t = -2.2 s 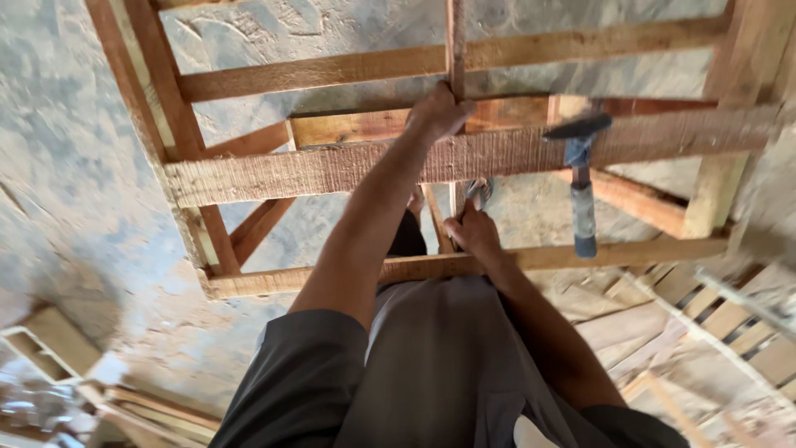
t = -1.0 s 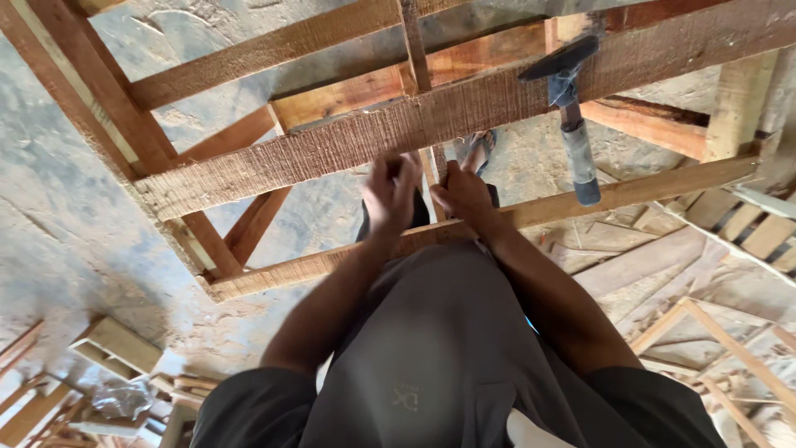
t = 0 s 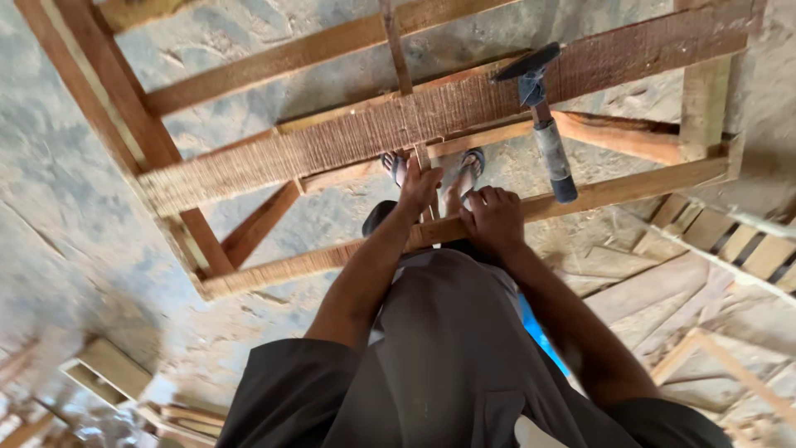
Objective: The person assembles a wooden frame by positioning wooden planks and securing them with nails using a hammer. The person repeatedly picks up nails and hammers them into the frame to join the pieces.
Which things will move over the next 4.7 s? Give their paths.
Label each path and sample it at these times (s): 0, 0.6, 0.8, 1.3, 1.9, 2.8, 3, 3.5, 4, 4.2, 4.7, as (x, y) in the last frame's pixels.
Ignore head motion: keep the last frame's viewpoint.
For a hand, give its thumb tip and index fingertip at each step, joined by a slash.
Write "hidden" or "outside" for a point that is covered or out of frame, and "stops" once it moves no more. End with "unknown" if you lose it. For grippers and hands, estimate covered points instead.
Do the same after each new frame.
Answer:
narrow wooden plank with curved end: (400, 68) (400, 64) (400, 64) (397, 63) (396, 53) (392, 87) (387, 87) (382, 95) (377, 88) (377, 77) (377, 60)
left hand: (447, 161)/(436, 157) (445, 154)/(437, 162) (444, 156)/(434, 162) (444, 161)/(435, 165) (445, 156)/(439, 159) (436, 176)/(432, 188) (431, 183)/(427, 192) (424, 183)/(425, 193) (425, 174)/(425, 190) (425, 167)/(423, 181) (432, 169)/(428, 169)
right hand: (462, 209)/(471, 194) (462, 211)/(470, 209) (461, 211)/(469, 209) (460, 206)/(468, 205) (458, 212)/(469, 207) (457, 221)/(469, 220) (452, 226)/(464, 221) (452, 221)/(464, 224) (449, 221)/(461, 224) (445, 220)/(459, 221) (448, 217)/(459, 205)

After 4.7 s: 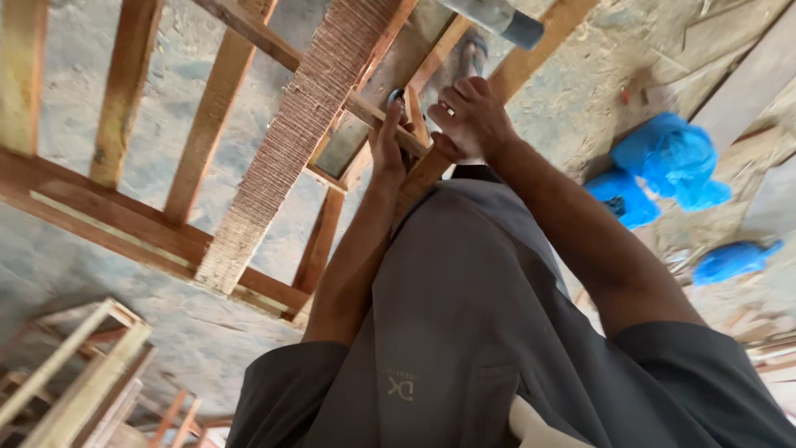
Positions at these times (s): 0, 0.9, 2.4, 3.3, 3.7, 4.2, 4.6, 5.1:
narrow wooden plank with curved end: (267, 41) (225, 15) hidden (288, 45) (300, 53) (286, 68) (241, 58) (214, 23)
metal nail: hidden hidden hidden (408, 88) (490, 106) (618, 134) (747, 162) (721, 170)
left hand: (395, 100)/(398, 100) (357, 106)/(357, 113) (542, 104)/(523, 106) (381, 123)/(384, 119) (377, 132)/(398, 128) (385, 140)/(390, 139) (373, 133)/(343, 123) (341, 120)/(330, 118)
right hand: (437, 136)/(439, 117) (530, 307)/(522, 315) (621, 210)/(620, 209) (421, 93)/(424, 89) (398, 100)/(401, 101) (452, 99)/(449, 110) (740, 168)/(729, 169) (718, 178)/(709, 180)

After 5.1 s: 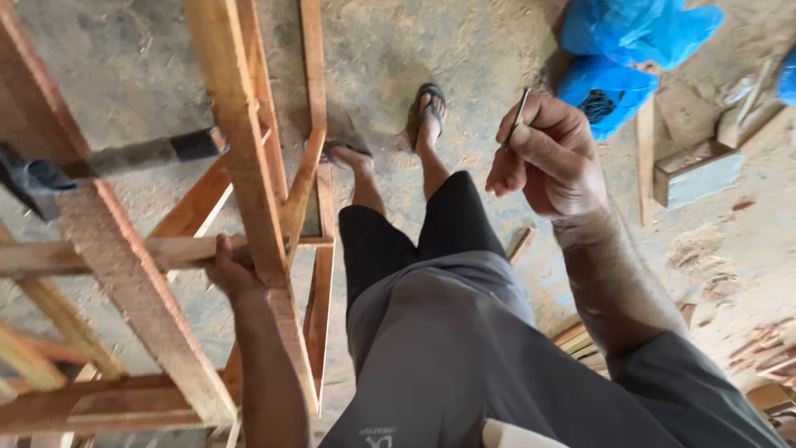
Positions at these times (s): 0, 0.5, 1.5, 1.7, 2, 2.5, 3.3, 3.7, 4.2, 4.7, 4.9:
hammer with taped handle: (99, 164) (99, 164) (99, 164) (99, 164) (99, 164) (99, 164) (99, 164) (99, 164) (99, 164) (126, 162) (71, 174)
narrow wooden plank with curved end: (44, 259) (70, 243) (112, 241) (95, 249) (89, 255) (62, 258) outside (34, 247) outside (42, 262) (18, 266)
metal nail: (516, 117) (267, 175) hidden hidden hidden hidden hidden hidden hidden hidden hidden
left hand: (218, 239)/(218, 237) (216, 228)/(225, 218) (246, 237)/(260, 227) (239, 245)/(251, 234) (234, 250)/(245, 237) (187, 239)/(184, 235) (183, 231)/(179, 228) (238, 235)/(239, 238) (271, 250)/(255, 225) (284, 212)/(277, 217) (281, 222)/(273, 221)
right hand: (518, 129)/(511, 136) (283, 168)/(287, 169) (314, 204)/(305, 195) (278, 228)/(265, 220) (287, 236)/(266, 229) (282, 235)/(265, 221) (283, 276)/(262, 242) (270, 242)/(269, 226) (318, 130)/(314, 115) (191, 176)/(149, 134) (138, 181)/(133, 158)

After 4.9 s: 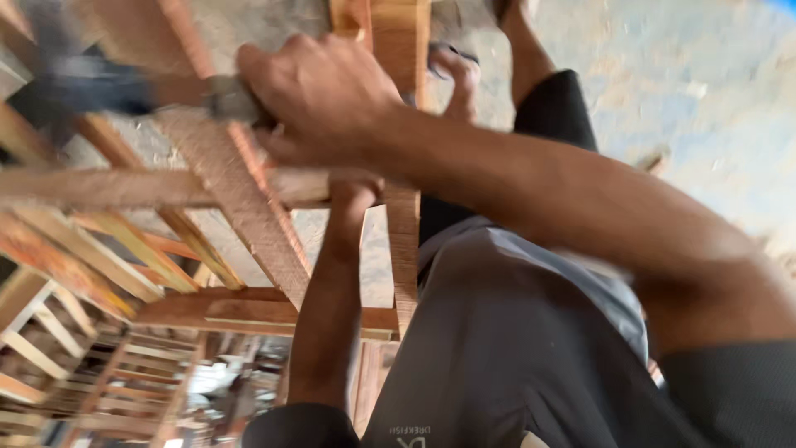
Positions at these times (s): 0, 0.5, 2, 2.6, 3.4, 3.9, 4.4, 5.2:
hammer with taped handle: (205, 96) (578, 107) (449, 164) (452, 153) (523, 111) (591, 71) (284, 106) (124, 97)
narrow wooden plank with curved end: (155, 188) (160, 170) (129, 164) (123, 163) (124, 185) (183, 168) (263, 114) (264, 57)
left hand: (394, 146)/(383, 145) (383, 179)/(373, 177) (391, 198)/(376, 191) (388, 196)/(378, 190) (394, 189)/(397, 176) (421, 170)/(389, 158) (432, 126)/(422, 114) (463, 90)/(451, 66)
right hand: (271, 104)/(265, 73) (553, 163)/(569, 160) (457, 162)/(482, 196) (461, 160)/(475, 191) (534, 116)/(543, 157) (616, 69)/(607, 107) (328, 103)/(346, 71) (153, 77)/(178, 51)

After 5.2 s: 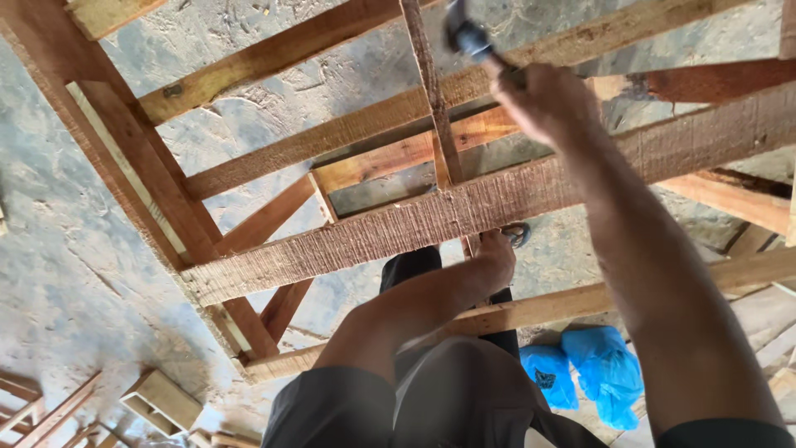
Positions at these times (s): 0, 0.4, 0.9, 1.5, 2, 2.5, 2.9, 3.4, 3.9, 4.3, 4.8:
hammer with taped handle: (495, 65) (475, 47) (463, 76) (446, 39) (617, 252) (603, 398) (531, 369) (525, 380) (510, 383) (499, 369) (488, 362)
narrow wooden plank with curved end: (435, 106) (442, 100) (437, 117) (453, 105) (417, 142) (387, 141) (371, 87) (369, 68) (380, 69) (401, 97) (420, 103)
left hand: (490, 279)/(493, 261) (499, 276)/(503, 255) (496, 280)/(501, 257) (498, 272)/(503, 246) (469, 284)/(477, 255) (453, 282)/(450, 267) (437, 271)/(434, 256) (425, 262)/(420, 249) (409, 263)/(408, 249) (407, 253)/(393, 231) (397, 266)/(392, 239)
right hand: (502, 84)/(522, 105) (479, 62)/(504, 85) (459, 89)/(489, 89) (466, 49)/(487, 30) (607, 264)/(617, 287) (587, 406)/(574, 416) (527, 376)/(518, 386) (520, 387)/(510, 399) (504, 392)/(494, 403) (494, 381)/(489, 388) (485, 375)/(477, 384)

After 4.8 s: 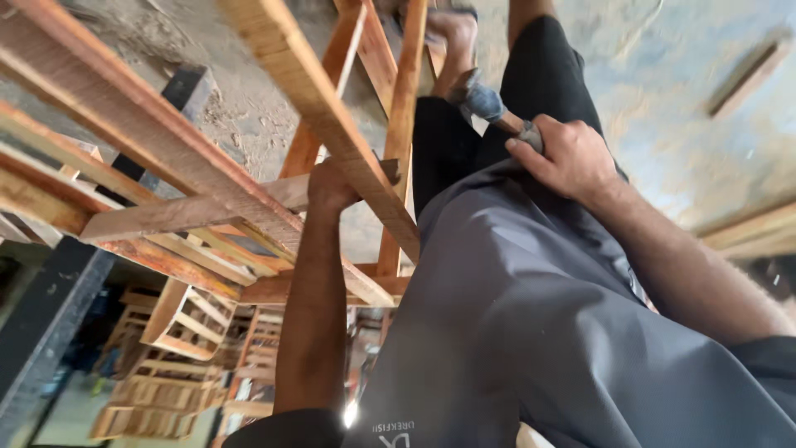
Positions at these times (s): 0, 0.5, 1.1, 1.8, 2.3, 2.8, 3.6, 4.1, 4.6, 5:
hammer with taped handle: (510, 123) (522, 104) (483, 97) (447, 182) (500, 157) (512, 130) (520, 120) (528, 110) (559, 82) (592, 95)
narrow wooden plank with curved end: (205, 210) (203, 206) (204, 211) (205, 206) (251, 213) (300, 206) (289, 201) (289, 208) stops
left hand: (378, 183)/(362, 172) (384, 163)/(367, 155) (377, 173)/(372, 175) (368, 195)/(350, 183) (357, 209)/(366, 181) (375, 176)/(389, 171) (366, 190)/(383, 166) (364, 191)/(381, 169) (361, 192)/(379, 170) (358, 193)/(377, 168)
right hand: (510, 144)/(539, 143) (524, 131)/(557, 129) (491, 113)/(506, 141) (451, 182)/(470, 212) (509, 157)/(523, 190) (519, 129)/(545, 172) (521, 125)/(550, 142) (519, 119)/(557, 140) (553, 91)/(573, 125) (587, 111)/(594, 133)

